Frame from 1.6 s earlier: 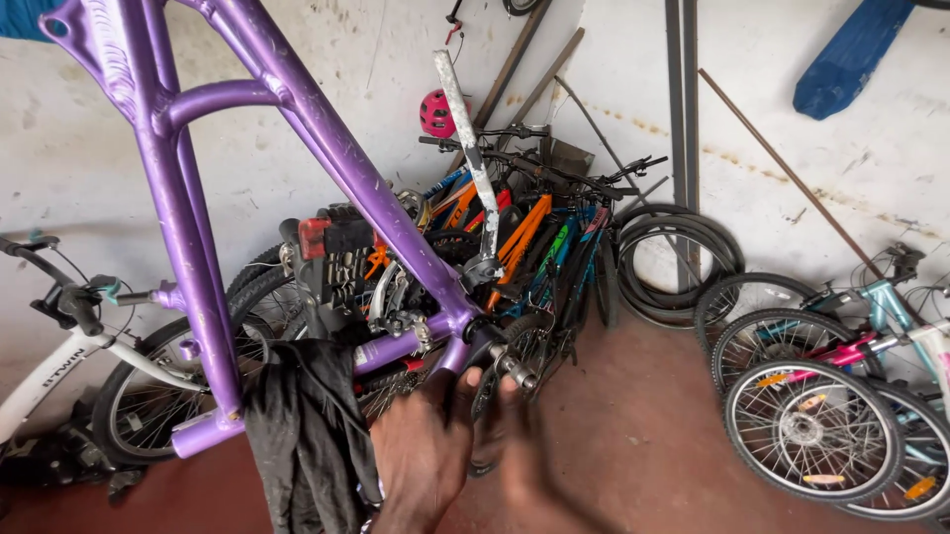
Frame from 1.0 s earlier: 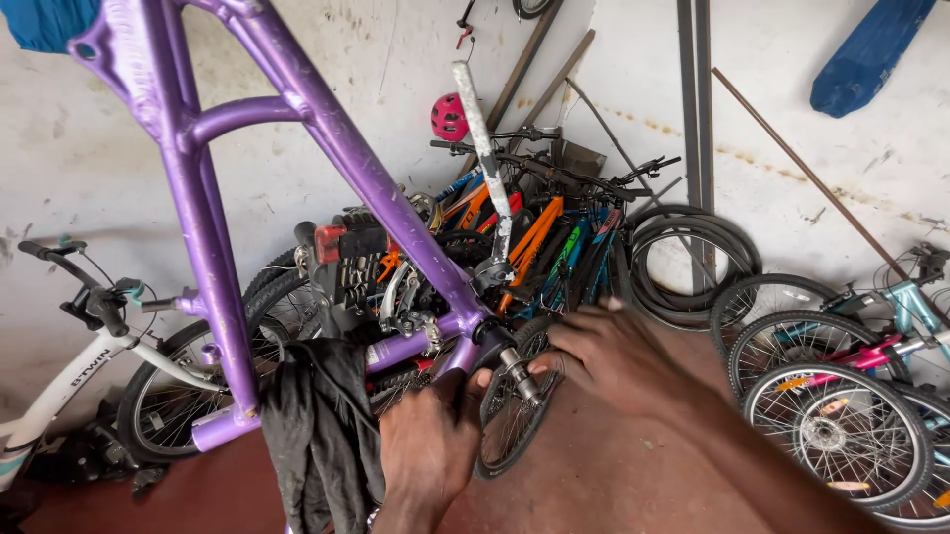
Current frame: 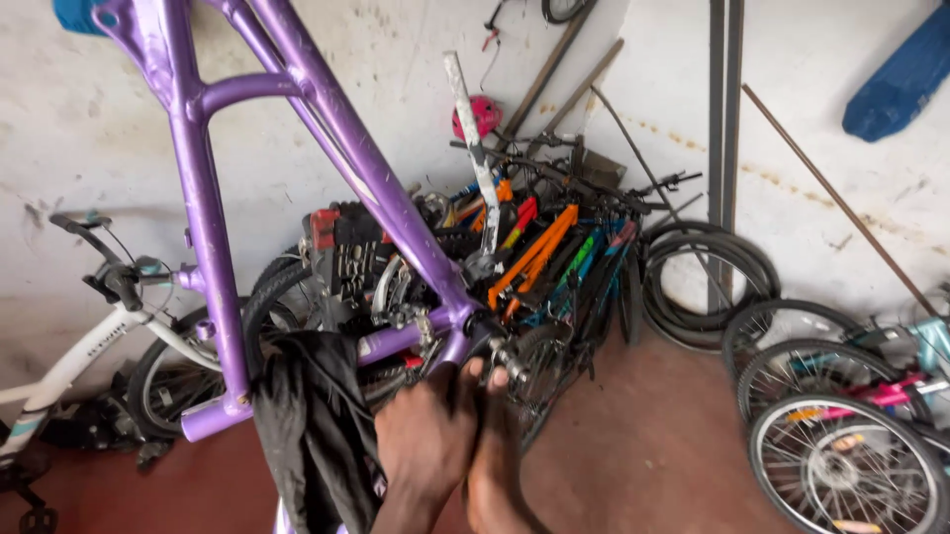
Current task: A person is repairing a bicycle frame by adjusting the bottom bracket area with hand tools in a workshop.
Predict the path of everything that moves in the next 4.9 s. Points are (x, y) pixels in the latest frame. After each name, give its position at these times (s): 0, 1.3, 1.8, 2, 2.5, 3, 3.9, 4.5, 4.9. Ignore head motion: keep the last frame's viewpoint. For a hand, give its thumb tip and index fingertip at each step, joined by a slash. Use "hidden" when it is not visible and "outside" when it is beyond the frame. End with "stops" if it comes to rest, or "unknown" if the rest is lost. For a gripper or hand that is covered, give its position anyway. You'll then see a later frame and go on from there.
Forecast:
purple bicycle frame: (371, 178) (382, 184) (378, 198) (376, 188) (386, 179) (400, 185) (402, 190) (395, 188) (411, 198)
black crank arm: (472, 352) (459, 351) (448, 350) (447, 341) (444, 360) (457, 338) (466, 329) (452, 335) (458, 340)
metal crank puller: (509, 360) (505, 364) (486, 353) (487, 339) (488, 324) (497, 337) stops
flat metal wrench: hidden hidden hidden hidden (519, 272) hidden hidden (506, 369) (484, 366)
left hand: (475, 365)/(455, 380) (463, 367)/(453, 390) (452, 360)/(460, 382) (453, 348)/(456, 392) (361, 309)/(452, 335) (451, 355)/(456, 362) (476, 312)/(445, 357) (449, 350)/(446, 354) (451, 341)/(452, 367)
right hand: (503, 376)/(456, 408) (492, 375)/(471, 376) (478, 370)/(499, 346) (468, 380)/(501, 332) (501, 323)/(503, 341) (481, 342)/(502, 351) (492, 338)/(497, 344) (497, 314)/(486, 367) (503, 314)/(490, 341)

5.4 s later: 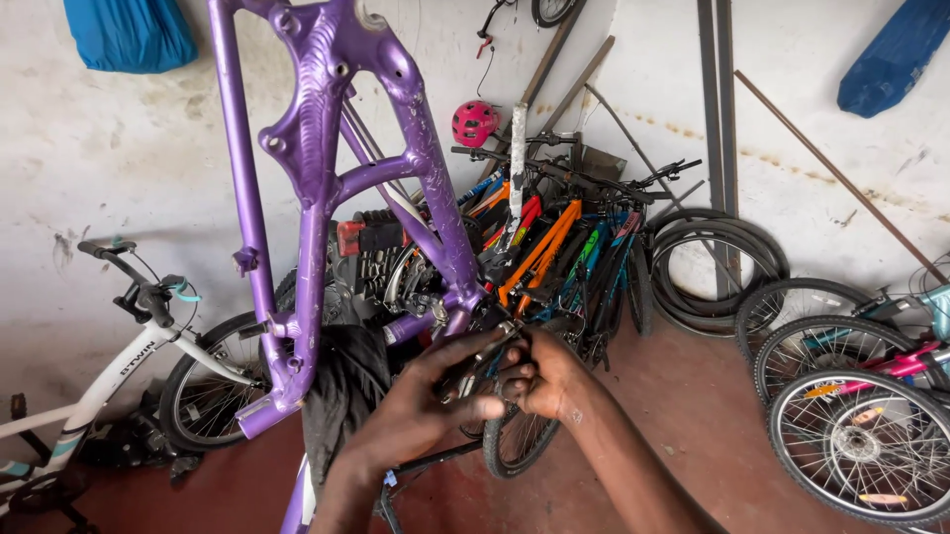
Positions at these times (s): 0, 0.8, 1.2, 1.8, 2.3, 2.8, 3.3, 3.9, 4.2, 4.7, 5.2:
purple bicycle frame: (442, 212) (442, 210) (446, 218) (463, 246) (448, 209) (429, 204) (428, 211) (419, 211) stops
black crank arm: (465, 371) (474, 331) (472, 335) (457, 390) (445, 401) (445, 393) (445, 380) (449, 374) (449, 384) stops
metal crank puller: (509, 332) (502, 339) (506, 345) hidden hidden hidden (508, 395) (514, 378) (517, 393) (506, 370) (519, 376)
flat metal wrench: (505, 374) (502, 370) hidden hidden hidden hidden (492, 409) (508, 369) (515, 351) (526, 323) (551, 343)
left hand: (499, 399)/(498, 337) (468, 347)/(463, 331) (464, 339)/(459, 342) (390, 353)/(288, 383) (340, 283)/(317, 293) (328, 305)/(271, 311) (394, 380)/(364, 389) (402, 373)/(426, 389) (393, 377)/(422, 373) (383, 379)/(409, 373) (380, 379)/(420, 380)
right hand: (515, 332)/(521, 347) (509, 334)/(511, 351) (489, 354)/(498, 339) (488, 341)/(486, 366) (496, 357)/(489, 375) (494, 351)/(494, 375) (494, 384)/(486, 373) (489, 378)/(528, 346) (489, 394)/(523, 365) (505, 365)/(498, 422) (509, 372)/(531, 388)

